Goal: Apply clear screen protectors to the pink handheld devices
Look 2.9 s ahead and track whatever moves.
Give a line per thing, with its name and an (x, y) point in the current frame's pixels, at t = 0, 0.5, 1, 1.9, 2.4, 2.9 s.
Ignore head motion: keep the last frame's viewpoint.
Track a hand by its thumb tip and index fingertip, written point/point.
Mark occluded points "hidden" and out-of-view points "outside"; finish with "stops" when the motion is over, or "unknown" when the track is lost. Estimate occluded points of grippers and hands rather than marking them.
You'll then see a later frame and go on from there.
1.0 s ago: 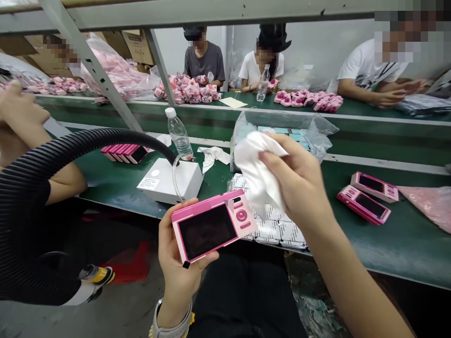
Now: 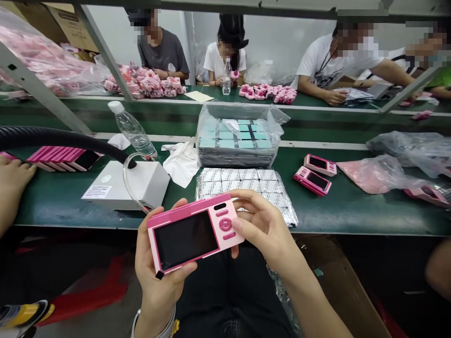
pink toy camera: (195, 235) (217, 240) (217, 236) (220, 234) (226, 250) (221, 252)
left hand: (201, 255)/(162, 208) (226, 262)/(183, 211) (218, 252)/(183, 203) (202, 234)/(192, 207) (203, 250)/(199, 229) (202, 256)/(203, 211)
right hand: (227, 221)/(224, 197) (239, 234)/(245, 206) (248, 232)/(244, 205) (242, 234)/(246, 214) (252, 265)/(264, 245) (256, 273)/(250, 265)

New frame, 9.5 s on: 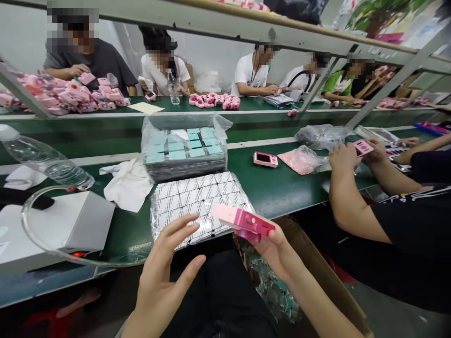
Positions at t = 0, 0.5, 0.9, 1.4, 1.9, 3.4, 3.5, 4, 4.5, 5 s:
pink toy camera: (243, 222) (210, 236) (203, 252) (200, 260) (196, 255) (196, 256) (195, 256) (209, 253) (261, 257) (286, 301)
thin clear film with green tab: hidden hidden (214, 248) (211, 255) (202, 251) (197, 256) (197, 256) (211, 256) (251, 251) (304, 239)
left hand: (199, 250)/(200, 227) (187, 239)/(190, 222) (186, 275)/(166, 229) (183, 286)/(158, 233) (209, 279)/(202, 276) (194, 273)/(197, 274) (191, 270)/(197, 272) (198, 270)/(210, 277) (224, 239)/(234, 246) (298, 235)/(295, 238)
right hand: (269, 228)/(243, 215) (225, 237)/(209, 236) (213, 287)/(223, 227) (214, 300)/(230, 228) (207, 280)/(217, 233) (207, 273)/(203, 241) (207, 273)/(203, 242) (221, 274)/(225, 244) (271, 279)/(295, 256) outside

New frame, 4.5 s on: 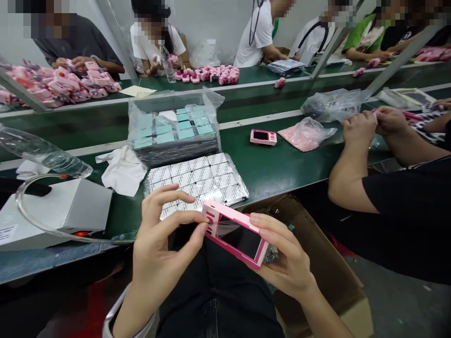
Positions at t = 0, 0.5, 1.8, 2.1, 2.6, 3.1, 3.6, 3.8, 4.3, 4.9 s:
pink toy camera: (235, 234) (265, 273) (188, 301) (177, 301) (151, 242) (173, 213) (176, 223) (204, 227) (206, 235) (194, 233)
thin clear film with green tab: (223, 228) (293, 216) hidden hidden hidden hidden hidden hidden hidden hidden
clear black-edged screen protector: hidden hidden hidden hidden hidden (204, 201) (247, 184) (220, 206) (210, 217) (206, 219)
teal and white backing paper: hidden hidden hidden hidden hidden (204, 201) (247, 184) (220, 206) (210, 217) (206, 219)
left hand: (197, 218)/(204, 224) (287, 212)/(285, 216) outside/(211, 305) unknown
right hand: (248, 254)/(263, 233) (300, 306)/(285, 305) (211, 315)/(198, 318) (191, 310)/(177, 315) (206, 205)/(209, 193) (207, 203)/(207, 198) (254, 193)/(249, 191) (231, 219)/(226, 210) (223, 234)/(215, 226) (218, 242)/(209, 243)

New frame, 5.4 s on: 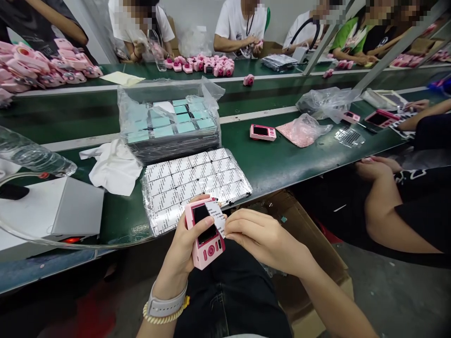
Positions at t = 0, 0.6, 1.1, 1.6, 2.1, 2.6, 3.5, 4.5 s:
pink toy camera: (205, 233) (202, 234) (210, 242) (214, 229) (217, 235) (210, 234) stops
clear black-edged screen protector: (217, 219) (215, 222) (224, 235) (222, 218) (230, 219) (223, 216) stops
teal and white backing paper: (217, 219) (216, 218) (243, 199) (283, 234) hidden hidden hidden hidden
left hand: (216, 214)/(207, 198) (211, 217)/(205, 199) (222, 229)/(218, 205) (217, 215)/(212, 194) (233, 224)/(216, 196) (227, 220)/(207, 195) (227, 217)/(207, 196) (224, 217)/(204, 197)
right hand: (229, 237)/(223, 239) (230, 226)/(228, 227) (260, 191)/(260, 194) (282, 217)/(282, 224) (237, 231)/(236, 229) (233, 231)/(232, 230) (234, 232)/(232, 226) (232, 231)/(229, 231)

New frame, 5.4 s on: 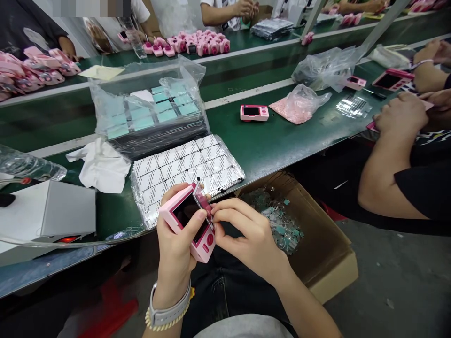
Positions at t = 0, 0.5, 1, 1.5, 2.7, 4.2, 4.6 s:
pink toy camera: (189, 223) (190, 223) (190, 223) (190, 223) (199, 229) (203, 220) (190, 222)
clear black-edged screen protector: (204, 204) (204, 204) (205, 205) (204, 206) (213, 209) (239, 199) (205, 204)
left hand: (206, 207)/(187, 187) (205, 206)/(188, 187) (205, 206)/(188, 187) (204, 206)/(188, 188) (214, 211)/(201, 191) (220, 207)/(200, 192) (208, 210)/(189, 196)
right hand: (219, 221)/(210, 227) (219, 223)/(212, 224) (219, 223)/(210, 224) (220, 222)/(210, 224) (232, 212)/(237, 212) (250, 199)/(250, 198) (212, 201)/(208, 211)

